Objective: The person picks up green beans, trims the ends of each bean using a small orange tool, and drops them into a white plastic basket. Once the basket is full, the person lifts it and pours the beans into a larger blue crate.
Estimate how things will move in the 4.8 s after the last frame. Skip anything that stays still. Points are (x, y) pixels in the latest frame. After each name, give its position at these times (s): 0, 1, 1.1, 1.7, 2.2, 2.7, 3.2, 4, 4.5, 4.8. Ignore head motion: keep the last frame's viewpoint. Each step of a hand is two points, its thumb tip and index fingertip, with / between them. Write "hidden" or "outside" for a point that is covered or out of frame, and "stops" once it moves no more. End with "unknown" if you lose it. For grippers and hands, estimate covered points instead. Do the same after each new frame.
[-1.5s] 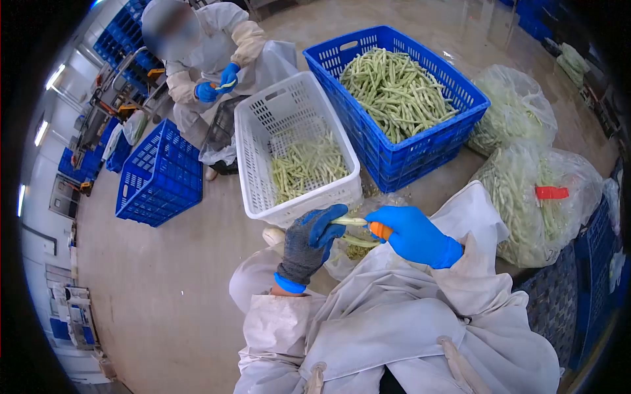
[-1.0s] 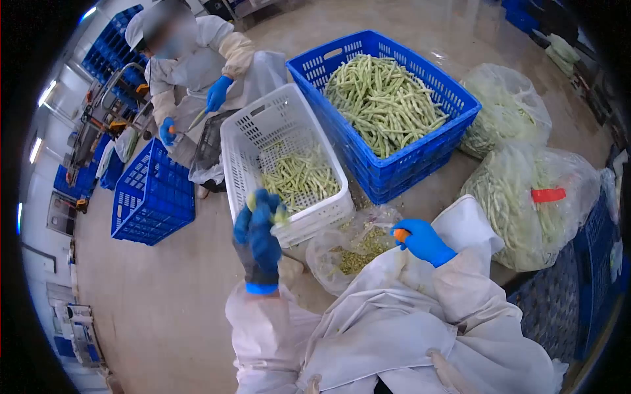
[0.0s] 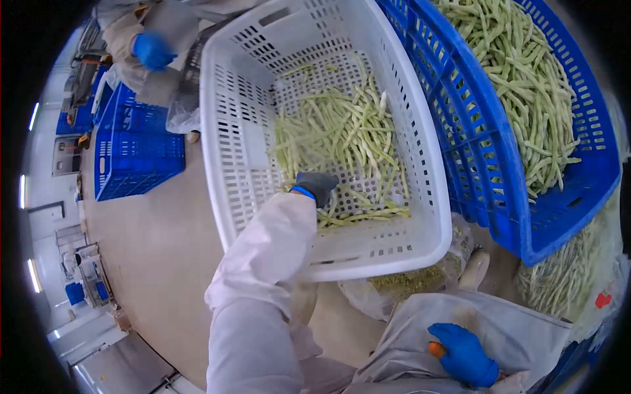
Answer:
small orange trimming tool: (436, 349) outside outside outside outside outside outside outside (465, 348) (447, 362)
long curved green bean: hidden (407, 391) outside outside outside outside outside outside hidden hidden
left hand: (325, 190)/(331, 186) outside outside outside outside outside outside outside unknown
right hand: (432, 350)/(434, 332) outside outside outside outside outside outside outside (466, 349)/(463, 339) (448, 361)/(446, 343)

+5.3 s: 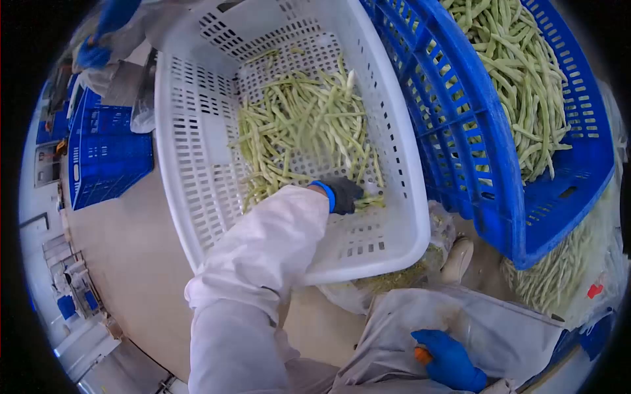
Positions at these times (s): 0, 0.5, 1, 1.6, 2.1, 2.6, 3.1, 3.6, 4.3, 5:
small orange trimming tool: (422, 355) (425, 356) (422, 356) (422, 379) hidden outside hidden hidden outside outside
handful of green beans: (369, 202) (358, 201) (340, 210) (318, 222) hidden outside outside outside outside outside
left hand: (350, 211)/(358, 194) (343, 216)/(348, 203) (332, 224)/(335, 213) (320, 238)/(328, 214) unknown
right hand: (418, 355)/(417, 337) (424, 352)/(421, 335) (422, 354)/(418, 335) (421, 380)/(420, 365) unknown

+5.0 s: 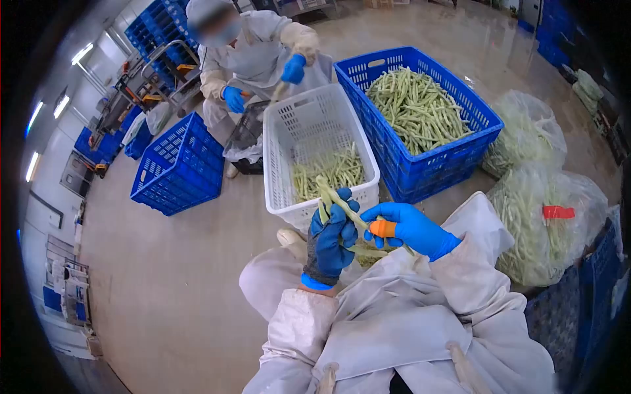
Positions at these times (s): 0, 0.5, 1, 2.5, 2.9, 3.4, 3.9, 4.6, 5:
small orange trimming tool: (382, 229) (375, 231) hidden (429, 190) (402, 235) (389, 240) (404, 241) (422, 242) (372, 233)
handful of green beans: (337, 207) (336, 207) (359, 216) (372, 224) (368, 228) (366, 225) (369, 227) (324, 228) (341, 219)
left hand: (335, 207)/(344, 194) (335, 205)/(341, 193) (358, 214)/(369, 213) (376, 232)/(380, 228) (369, 237)/(376, 234) (367, 233)/(375, 232) (370, 229)/(375, 220) (310, 213)/(315, 196) (337, 215)/(345, 202)
right hand: (372, 228)/(364, 223) (372, 229)/(370, 216) (387, 251)/(384, 246) (418, 189)/(414, 178) (394, 231)/(381, 200) (389, 238)/(382, 233) (394, 252)/(390, 250) (414, 241)/(406, 220) (373, 235)/(364, 221)

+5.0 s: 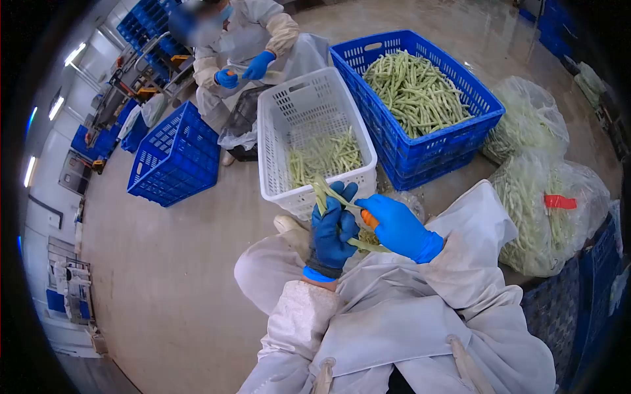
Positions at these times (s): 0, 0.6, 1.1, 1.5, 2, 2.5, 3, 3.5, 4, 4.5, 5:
small orange trimming tool: (369, 219) (405, 205) (401, 188) (410, 191) (408, 190) (403, 181) (383, 209) (383, 217) (395, 210) (374, 223) (375, 220)
handful of green beans: (335, 205) (326, 219) (359, 211) (372, 211) (359, 209) (357, 210) (357, 222) (352, 221) (336, 224) (342, 222) (341, 209)
left hand: (331, 200)/(340, 186) (301, 204)/(313, 183) (354, 209)/(364, 204) (365, 217)/(375, 210) (354, 214)/(359, 210) (355, 216)/(362, 213) (358, 215)/(366, 212) (360, 223)/(360, 211) (321, 205)/(332, 189) (325, 203)/(339, 187) (341, 206)/(345, 196)
right hand: (370, 221)/(360, 207) (394, 205)/(385, 201) (392, 185)/(382, 182) (401, 188)/(389, 182) (400, 185)/(384, 172) (396, 178)/(388, 171) (375, 208)/(368, 202) (381, 218)/(370, 210) (389, 205)/(379, 204) (375, 222)/(365, 206) (371, 217)/(360, 206)

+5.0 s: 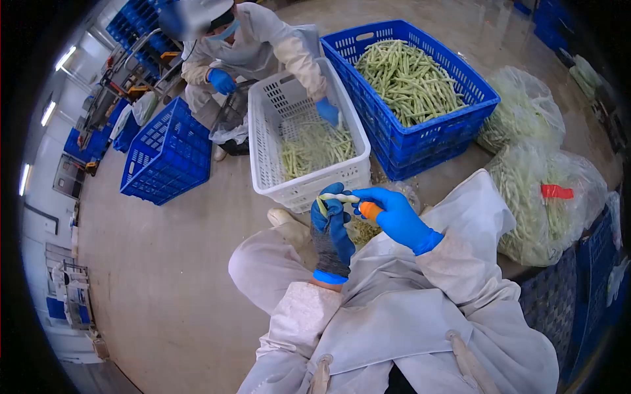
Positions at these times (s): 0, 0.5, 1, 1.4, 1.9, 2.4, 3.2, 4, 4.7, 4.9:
small orange trimming tool: (370, 211) (370, 208) (379, 210) (376, 222) (372, 206) (373, 209) (375, 205) hidden hidden (399, 208)
handful of green beans: (334, 201) (340, 205) (348, 223) (354, 218) (355, 205) (359, 209) (328, 193) (318, 202) (381, 54) hidden
left hand: (334, 197)/(338, 187) (342, 202)/(343, 191) (334, 202)/(350, 194) (348, 206)/(360, 198) (367, 205)/(370, 197) (361, 216)/(358, 203) (307, 189)/(320, 174) (343, 198)/(348, 203) (395, 81)/(390, 89) (373, 29)/(359, 12)
right hand: (365, 208)/(354, 197) (366, 206)/(357, 195) (373, 206)/(364, 202) (374, 220)/(366, 198) (374, 204)/(354, 191) (372, 211)/(362, 201) (365, 206)/(358, 193) (374, 222)/(371, 215) (389, 219)/(380, 211) (401, 207)/(391, 194)

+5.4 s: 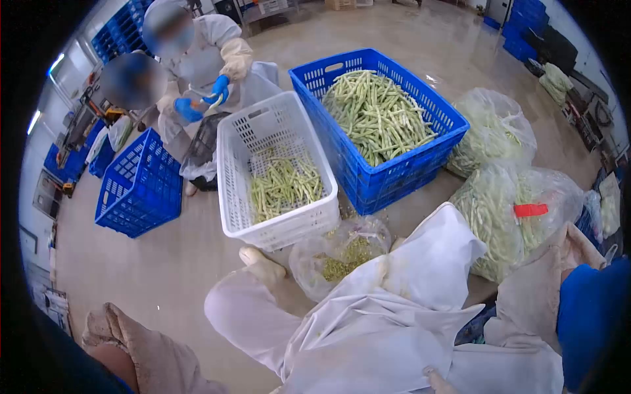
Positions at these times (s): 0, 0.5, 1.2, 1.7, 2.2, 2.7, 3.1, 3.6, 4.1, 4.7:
curled green beans: hidden hidden hidden hidden hidden hidden hidden hidden (269, 213) (273, 186)

